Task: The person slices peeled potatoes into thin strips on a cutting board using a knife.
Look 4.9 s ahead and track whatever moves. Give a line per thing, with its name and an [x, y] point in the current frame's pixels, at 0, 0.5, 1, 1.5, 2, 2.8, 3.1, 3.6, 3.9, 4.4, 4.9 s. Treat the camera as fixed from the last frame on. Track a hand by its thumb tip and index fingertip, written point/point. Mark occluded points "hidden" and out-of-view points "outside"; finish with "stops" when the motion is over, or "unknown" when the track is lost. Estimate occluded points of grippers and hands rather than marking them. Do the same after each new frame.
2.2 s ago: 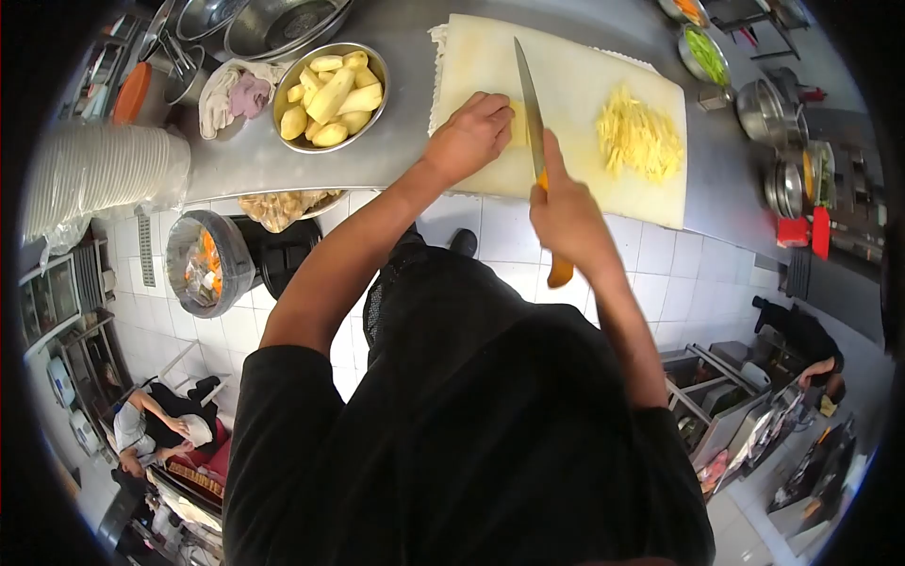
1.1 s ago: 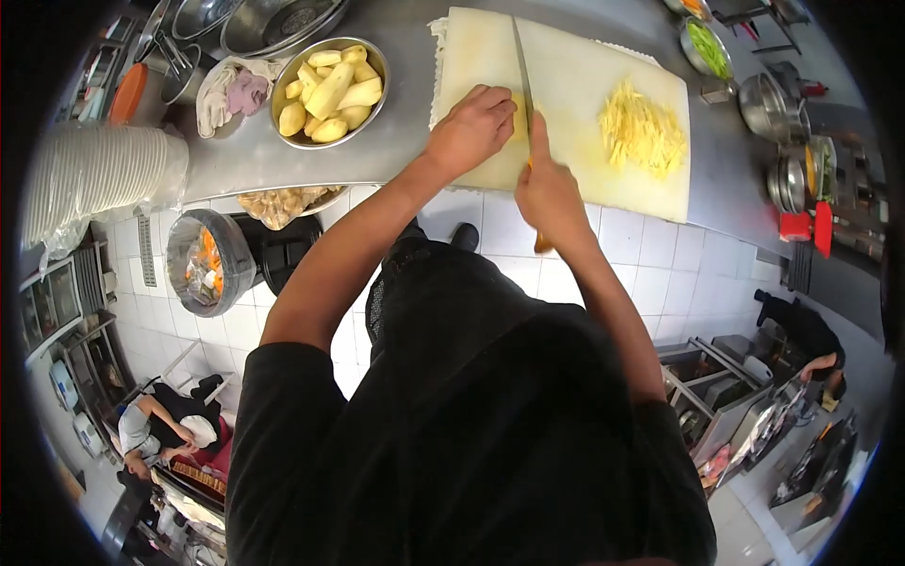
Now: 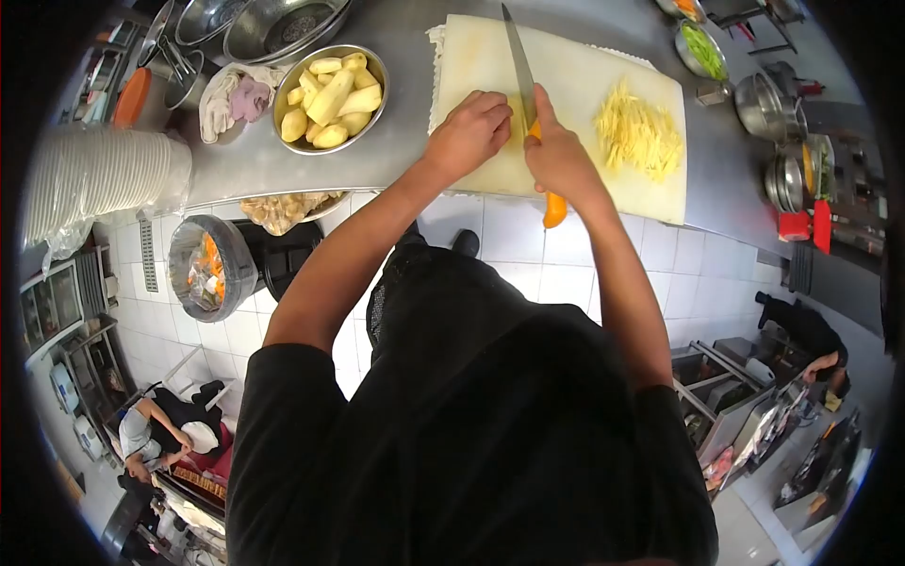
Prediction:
chef's knife with orange handle: [529, 106] [532, 127] [540, 119] [530, 107] [527, 95] [525, 91] [535, 79] [534, 127] [532, 147] [531, 120] [525, 121]
left hand: [505, 123]/[509, 111] [504, 122]/[506, 113] [502, 115]/[502, 107] [514, 90]/[512, 88] [516, 90]/[512, 88] [515, 89]/[511, 86] [518, 85]/[512, 81] [505, 120]/[512, 114] stops
right hand: [534, 141]/[542, 92] [534, 168]/[547, 118] [543, 156]/[556, 105] [531, 140]/[544, 90] [529, 129]/[541, 84] [528, 124]/[539, 79] [539, 103]/[547, 63] [536, 160]/[546, 113] [533, 188]/[548, 133] [535, 152]/[546, 103] [522, 161]/[536, 111]

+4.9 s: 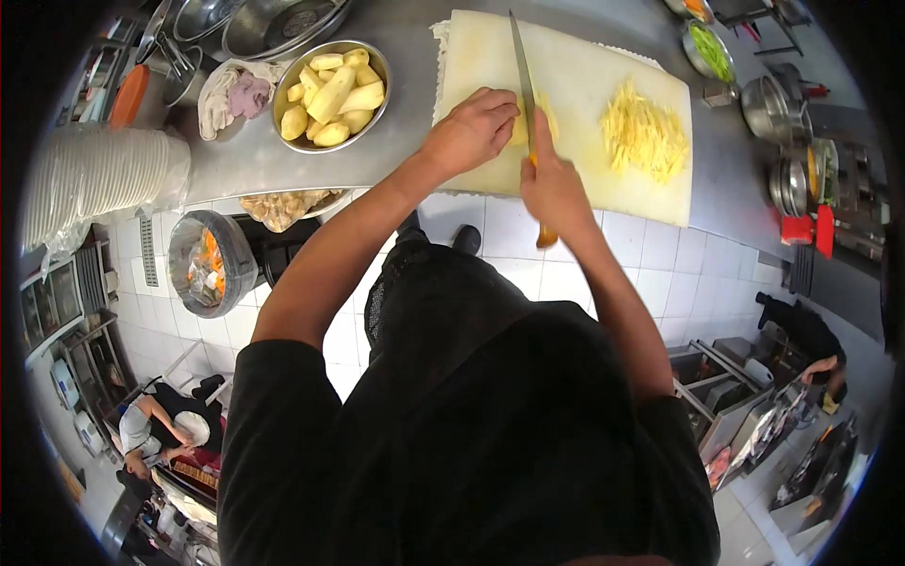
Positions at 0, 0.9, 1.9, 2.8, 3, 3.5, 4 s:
chef's knife with orange handle: [530, 120] [531, 88] [542, 151] [543, 161] [537, 164] [534, 127] [522, 97]
right hand: [527, 161]/[542, 110] [537, 122]/[544, 77] [547, 192]/[555, 139] [546, 209]/[557, 152] [537, 217]/[554, 157] [540, 168]/[549, 114] [523, 135]/[537, 86]

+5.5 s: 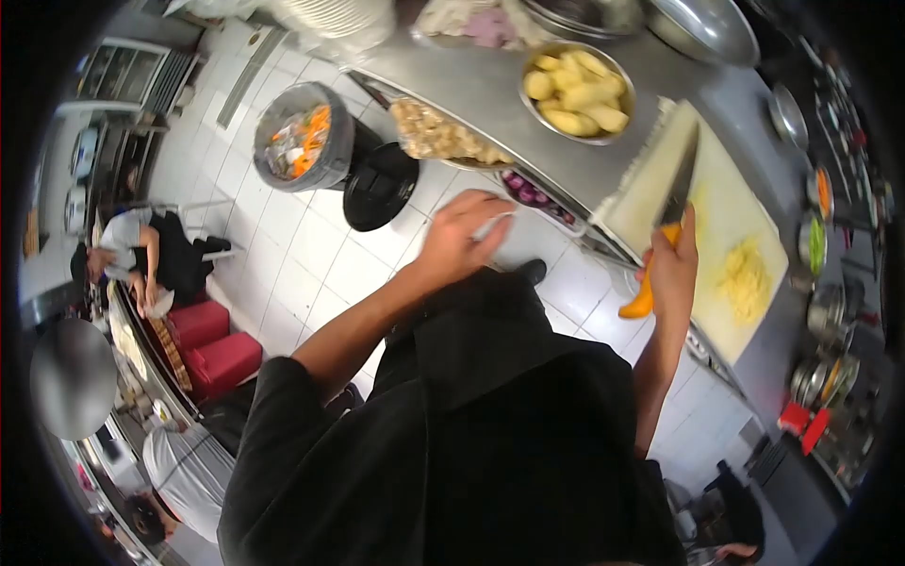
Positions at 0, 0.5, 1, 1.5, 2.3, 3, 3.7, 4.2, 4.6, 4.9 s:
chef's knife with orange handle: [674, 209] [671, 233] [698, 272] [679, 227] [696, 254] [694, 257] [686, 253] [685, 254] [690, 225] [695, 237]
left hand: [504, 220]/[511, 207] [278, 247]/[273, 242] [285, 295]/[283, 295] [297, 193]/[298, 190] [674, 211]/[678, 205] stops
right hand: [659, 233]/[687, 206] [654, 254]/[687, 238] [686, 263]/[713, 260] [659, 237]/[689, 225] [684, 277]/[709, 247] [681, 284]/[708, 250] [670, 278]/[699, 252] [670, 283]/[697, 253] [671, 252]/[700, 225] [682, 263]/[709, 232]

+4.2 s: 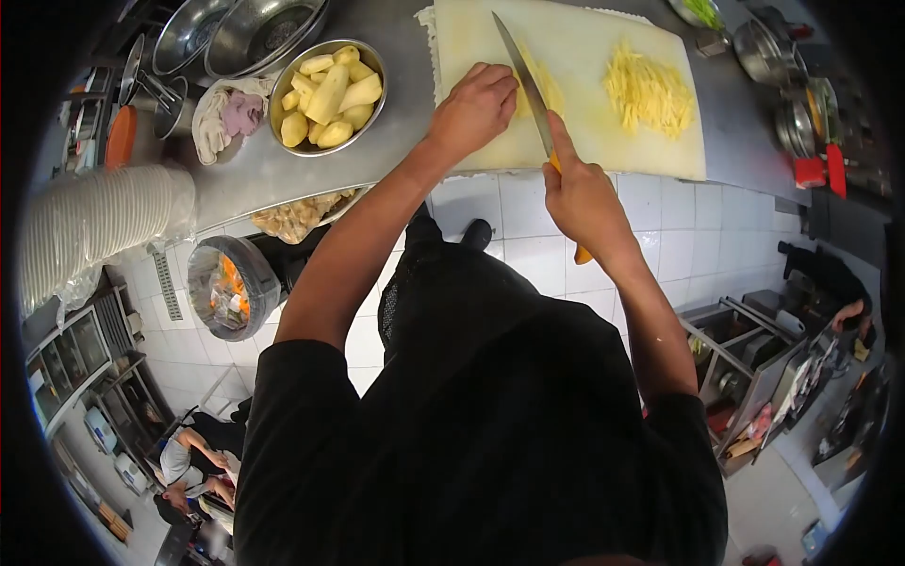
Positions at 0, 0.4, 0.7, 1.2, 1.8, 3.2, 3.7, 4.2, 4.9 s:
chef's knife with orange handle: [544, 130] [530, 97] [542, 106] [530, 97] [540, 129] [540, 125] [521, 68] [530, 114] [532, 116]
right hand: [552, 171]/[559, 117] [534, 138]/[541, 87] [549, 141]/[554, 86] [535, 134]/[541, 82] [547, 174]/[555, 114] [549, 166]/[555, 108] [529, 98]/[533, 53] [535, 158]/[543, 101] [540, 161]/[548, 102]

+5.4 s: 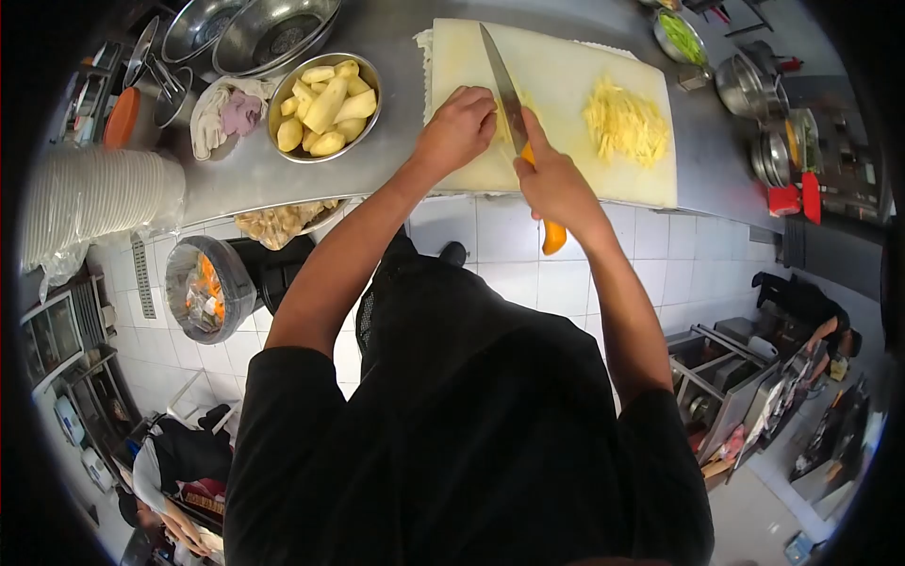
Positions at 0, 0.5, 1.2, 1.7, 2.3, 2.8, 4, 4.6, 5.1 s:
chef's knife with orange handle: [516, 129] [507, 118] [503, 102] [502, 113] [519, 91] [513, 138] [511, 153] [507, 142] [507, 143]
left hand: [489, 117]/[493, 109] [494, 117]/[497, 110] [487, 116]/[489, 112] [487, 115]/[489, 111] [506, 166]/[505, 163] [480, 120]/[488, 111] stops
right hand: [520, 165]/[528, 117] [508, 149]/[520, 101] [504, 137]/[516, 91] [501, 149]/[515, 102] [523, 113]/[526, 69] [516, 172]/[526, 124] [514, 192]/[533, 140] [508, 183]/[522, 130] [506, 184]/[524, 131]

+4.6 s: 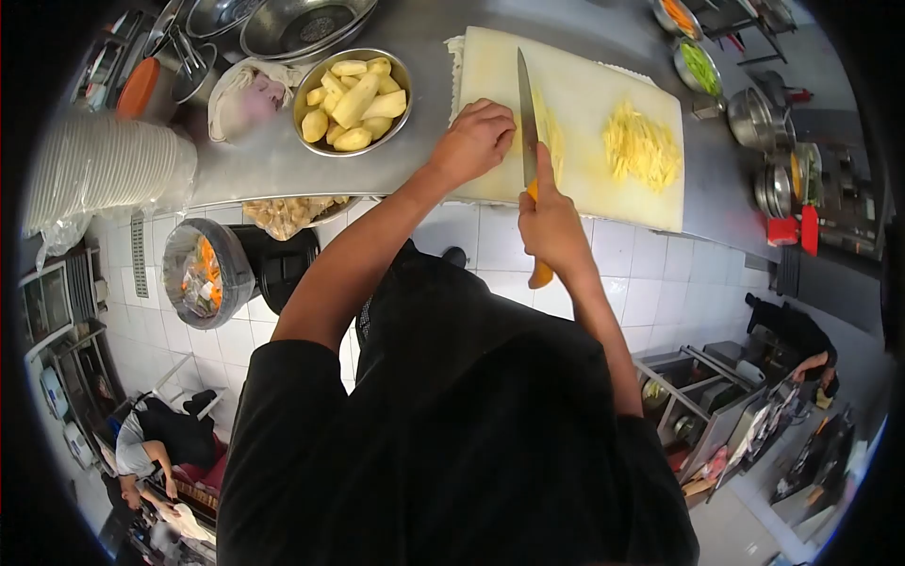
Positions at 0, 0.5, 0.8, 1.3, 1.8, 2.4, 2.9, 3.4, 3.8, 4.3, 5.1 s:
chef's knife with orange handle: [530, 157] [531, 158] [527, 103] [524, 145] [529, 157] [525, 154] [529, 139] [526, 104] [521, 142] stops
right hand: [528, 197]/[546, 147] [527, 198]/[547, 148] [524, 135]/[542, 95] [518, 181]/[540, 133] [524, 196]/[543, 146] [519, 197]/[541, 149] [529, 178]/[545, 133] [525, 132]/[542, 93] [515, 179]/[538, 129] [522, 174]/[539, 130] [520, 169]/[537, 124]

